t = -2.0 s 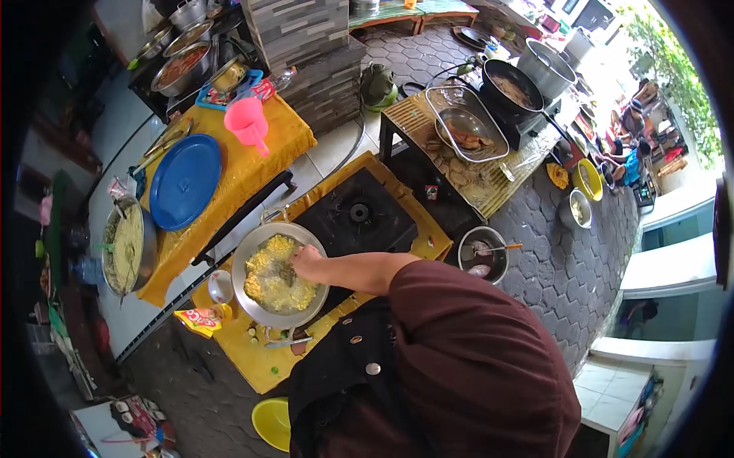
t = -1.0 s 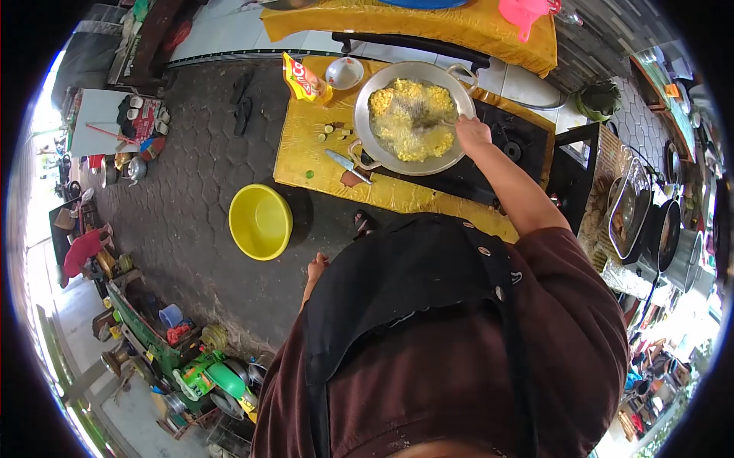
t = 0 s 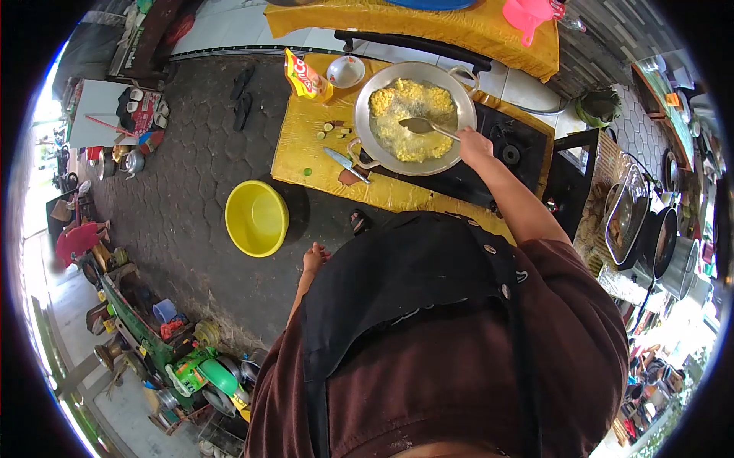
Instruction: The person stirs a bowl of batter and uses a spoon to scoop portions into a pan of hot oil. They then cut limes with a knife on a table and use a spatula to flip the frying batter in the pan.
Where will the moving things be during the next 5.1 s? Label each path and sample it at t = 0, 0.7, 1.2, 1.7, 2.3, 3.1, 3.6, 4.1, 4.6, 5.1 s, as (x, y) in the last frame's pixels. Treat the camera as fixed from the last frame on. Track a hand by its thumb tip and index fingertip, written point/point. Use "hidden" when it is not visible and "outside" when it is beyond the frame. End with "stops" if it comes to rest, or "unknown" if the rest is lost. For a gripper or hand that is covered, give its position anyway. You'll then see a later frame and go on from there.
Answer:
metal spatula: (421, 126) (454, 124) (459, 123) (462, 129) (455, 138) (452, 140) (443, 121) (450, 140) (443, 139) (432, 156)
left hand: (313, 242)/(321, 246) (321, 245)/(329, 250) (322, 244)/(329, 249) (325, 252)/(334, 254) (329, 250)/(335, 255) (328, 248)/(335, 254) (328, 250)/(334, 254) (320, 224)/(316, 225) (273, 197)/(272, 203) (255, 190)/(255, 196)
right hand: (466, 143)/(461, 136) (483, 138)/(484, 136) (471, 124)/(470, 120) (462, 114)/(462, 111) (461, 121)/(460, 118) (460, 122)/(460, 119) (466, 117)/(463, 113) (481, 174)/(481, 169) (453, 184)/(459, 182) (430, 200)/(438, 198)

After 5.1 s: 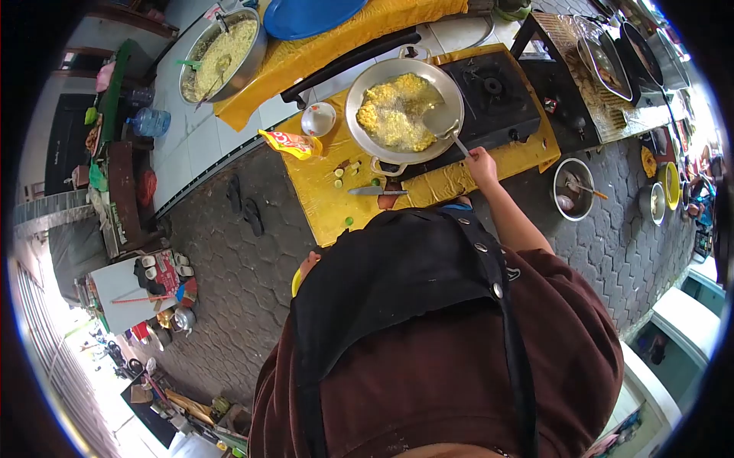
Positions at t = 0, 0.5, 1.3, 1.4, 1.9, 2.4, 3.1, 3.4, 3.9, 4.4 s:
metal spatula: (444, 124) (423, 124) (380, 124) (380, 121) (376, 120) (380, 124) (417, 87) (423, 85) (418, 75) (395, 82)
left hand: (318, 260)/(320, 266) (318, 269)/(320, 273) (321, 285)/(319, 285) (319, 284)/(318, 283) (318, 274)/(318, 275) (319, 277)/(319, 278) (319, 278)/(319, 279) (313, 270)/(317, 273) (346, 272)/(354, 276) (381, 278)/(391, 280)
right hand: (469, 159)/(474, 154) (452, 160)/(456, 153) (408, 142)/(406, 138) (409, 138)/(408, 135) (399, 140)/(399, 143) (404, 140)/(407, 141) (439, 101)/(440, 99) (449, 99)/(447, 95) (451, 82)/(444, 78) (430, 72)/(421, 71)

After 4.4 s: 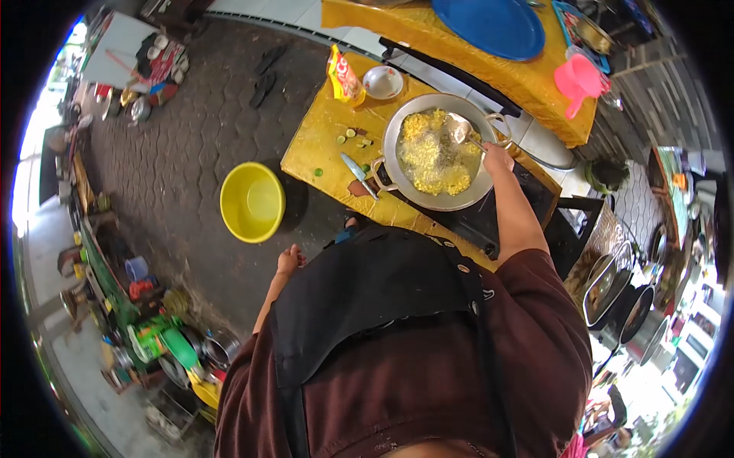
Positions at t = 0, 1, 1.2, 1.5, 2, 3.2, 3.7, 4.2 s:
metal spatula: (462, 131) (464, 129) (458, 140) (414, 167) (411, 157) (381, 180) (398, 153) (404, 167)
left hand: (296, 244)/(301, 251) (307, 285)/(313, 288) (321, 294)/(318, 295) (297, 275)/(303, 279) (281, 303)/(285, 308) (276, 306)/(283, 309) (265, 301)/(272, 303) (272, 294)/(280, 298)
right hand: (492, 155)/(487, 146) (493, 151)/(490, 146) (493, 165)/(490, 157) (453, 188)/(448, 182) (439, 197)/(439, 185) (401, 206)/(403, 198) (413, 180)/(417, 173) (421, 208)/(426, 197)

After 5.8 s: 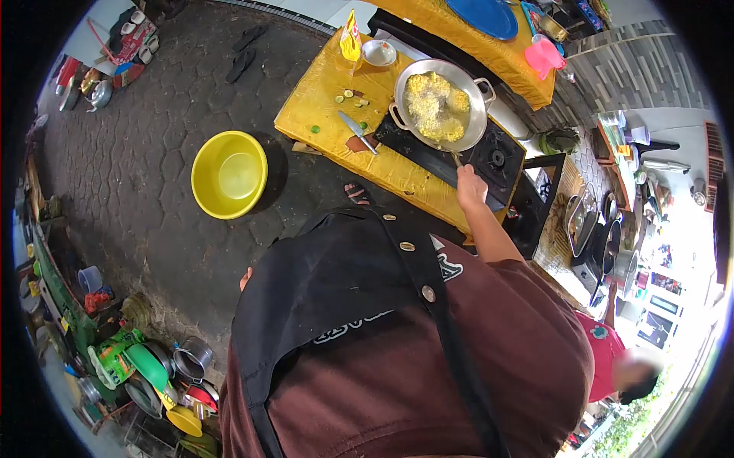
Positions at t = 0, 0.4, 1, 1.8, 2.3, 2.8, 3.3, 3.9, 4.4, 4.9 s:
metal spatula: (455, 156) (457, 157) (453, 151) (458, 150) (465, 155) (466, 153) (464, 152) (483, 138) (485, 121) (487, 119)
left hand: (255, 267)/(257, 270) (189, 339)/(189, 331) (245, 264)/(250, 267) (253, 266)/(257, 272) (259, 271)/(264, 278) (259, 279)/(265, 285) (263, 280)/(270, 285) (268, 261)/(273, 267) (290, 253)/(295, 261) (308, 245)/(312, 252)
right hand: (465, 179)/(463, 173) (461, 180)/(462, 174) (468, 171)/(467, 171) (459, 177)/(460, 175) (465, 177)/(467, 174) (468, 180)/(469, 175) (468, 181)/(469, 173) (502, 154)/(502, 152) (498, 108)/(500, 109) (495, 109)/(496, 110)

